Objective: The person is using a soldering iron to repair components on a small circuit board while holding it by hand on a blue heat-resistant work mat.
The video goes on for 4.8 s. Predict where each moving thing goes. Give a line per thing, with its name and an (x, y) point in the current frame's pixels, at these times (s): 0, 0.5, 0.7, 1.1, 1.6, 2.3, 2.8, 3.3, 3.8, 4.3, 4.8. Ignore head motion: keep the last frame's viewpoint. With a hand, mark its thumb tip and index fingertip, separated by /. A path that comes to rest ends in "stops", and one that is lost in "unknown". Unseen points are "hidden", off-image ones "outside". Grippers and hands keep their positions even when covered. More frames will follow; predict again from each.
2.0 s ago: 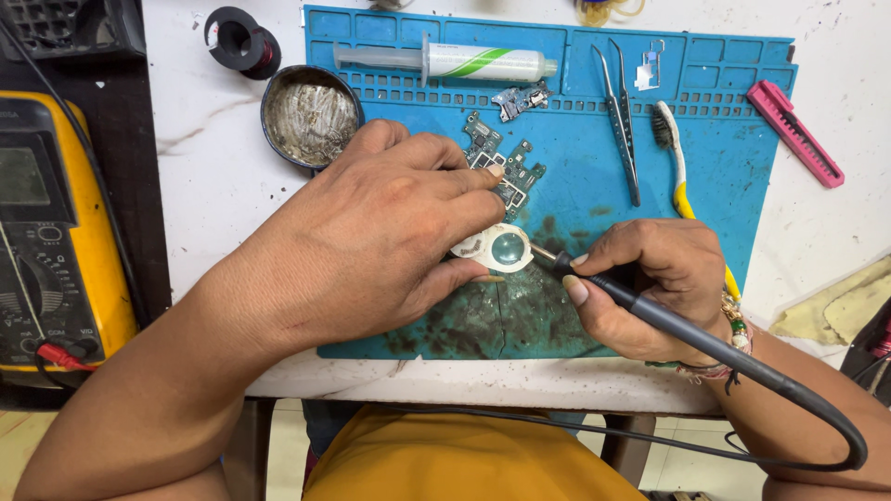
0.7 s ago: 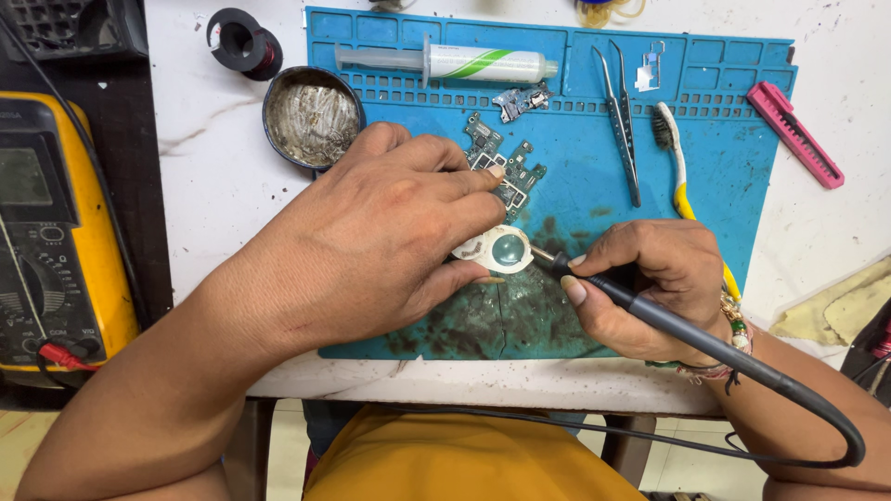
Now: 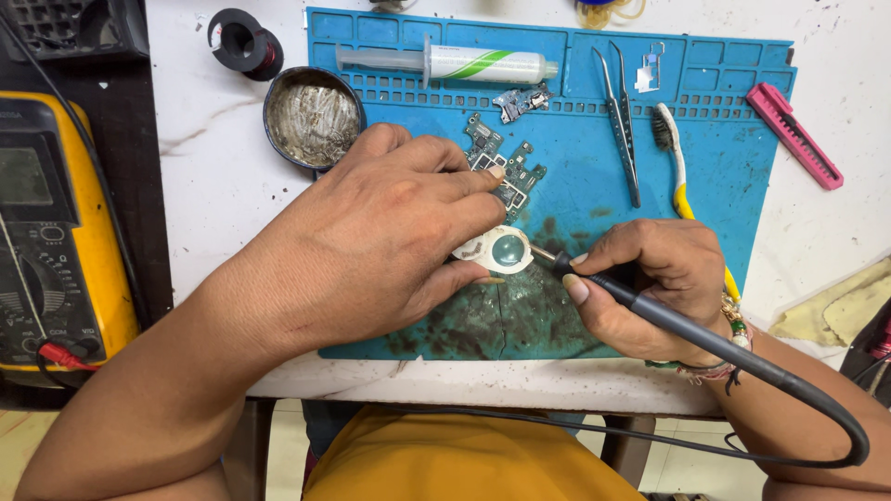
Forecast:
small white magnifying loupe: (494, 249) (494, 249) (494, 249) (495, 248) (492, 247) (471, 151) (481, 152) stops
flux syringe with white and green label: (447, 63) (447, 63) (447, 63) (447, 63) (447, 63) (447, 45) stops
left hand: (484, 284)/(492, 222) (486, 285)/(495, 221) (483, 284)/(492, 220) (480, 283)/(491, 223) (477, 281)/(492, 221) (460, 221)/(470, 142) (468, 284)/(490, 219) stops

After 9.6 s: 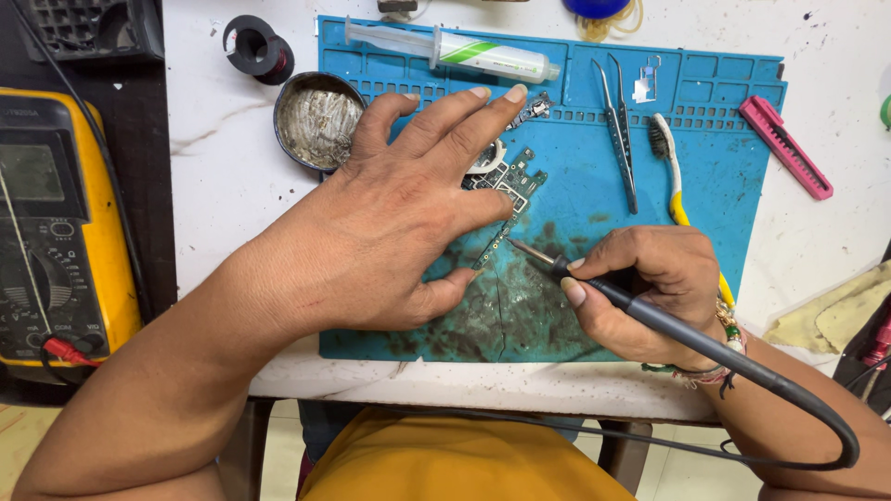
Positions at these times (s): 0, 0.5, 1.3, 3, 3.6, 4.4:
soldering iron with dark gray handle: (639, 309) (641, 311) (642, 310) (642, 310) (659, 312) (640, 332)
right hand: (575, 284)/(588, 275) (577, 282)/(590, 273) (577, 283)/(590, 274) (576, 282)/(589, 273) (591, 271)/(616, 254) (569, 302)/(587, 285)

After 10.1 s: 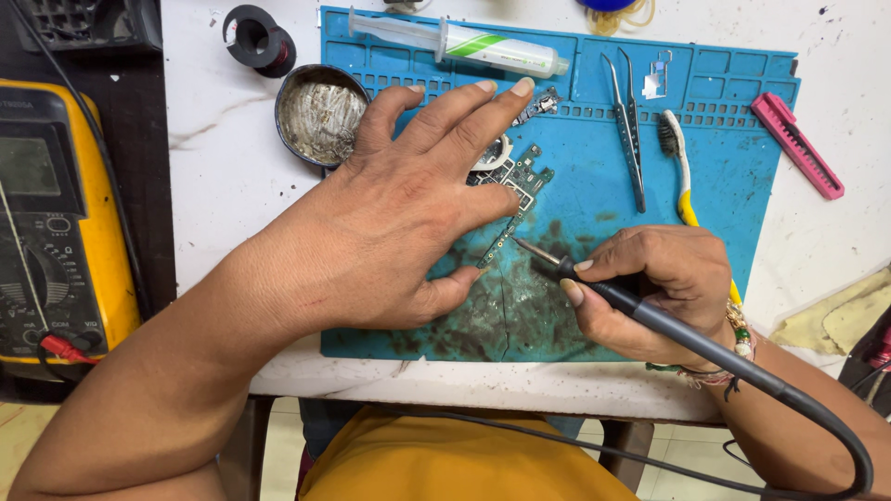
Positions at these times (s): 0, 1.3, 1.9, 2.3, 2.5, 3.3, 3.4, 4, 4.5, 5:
soldering iron with dark gray handle: (647, 315) (685, 310) (695, 300) (682, 325) (676, 337) (668, 335) (679, 328) (691, 299) (689, 298) (708, 308)
green circuit board with long narrow arm: (517, 182) (515, 184) (526, 193) (531, 195) stops
black spool of red wire: (259, 42) (259, 42) (259, 42) (259, 42) (273, 40) (357, 33) (373, 31) (577, 217) (583, 251) (581, 257)
left hand: (469, 278)/(499, 215) (480, 272)/(461, 211) (440, 259)/(445, 241) (446, 252)/(453, 233) (428, 191)/(419, 155) unknown
right hand: (575, 285)/(591, 273) (616, 265)/(639, 257) (625, 248)/(650, 240) (614, 281)/(637, 266) (608, 286)/(631, 276) (600, 285)/(625, 270) (615, 280)/(632, 257) (609, 251)/(669, 210) (610, 244)/(670, 213) (635, 238)/(695, 236)

